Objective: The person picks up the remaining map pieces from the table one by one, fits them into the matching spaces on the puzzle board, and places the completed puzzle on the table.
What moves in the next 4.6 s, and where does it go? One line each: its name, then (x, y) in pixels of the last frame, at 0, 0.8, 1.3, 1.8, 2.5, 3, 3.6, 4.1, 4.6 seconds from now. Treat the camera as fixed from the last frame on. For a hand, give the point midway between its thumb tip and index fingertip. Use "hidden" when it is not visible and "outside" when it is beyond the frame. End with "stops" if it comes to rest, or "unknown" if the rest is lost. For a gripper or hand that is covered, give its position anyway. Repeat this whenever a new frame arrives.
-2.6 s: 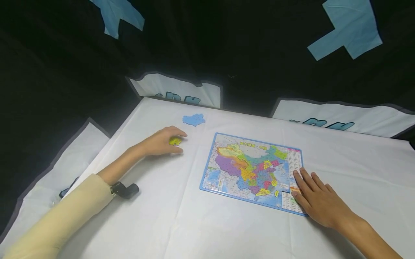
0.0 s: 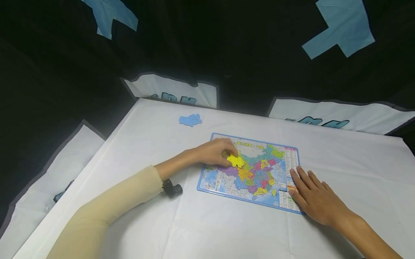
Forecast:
left hand: (229, 160) (231, 163) (231, 164) (230, 164) (230, 164) (227, 160) (190, 125) (182, 120) (184, 124)

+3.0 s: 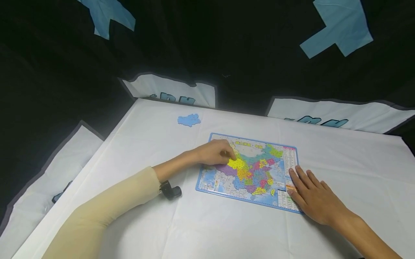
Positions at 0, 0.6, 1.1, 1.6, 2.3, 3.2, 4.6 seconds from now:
blue map puzzle piece: (189, 119) (190, 120) (190, 120) (192, 123) (221, 144) (226, 150) (227, 150)
left hand: (226, 160) (188, 125) (181, 120) (183, 124) (211, 144) (217, 151) (220, 149)

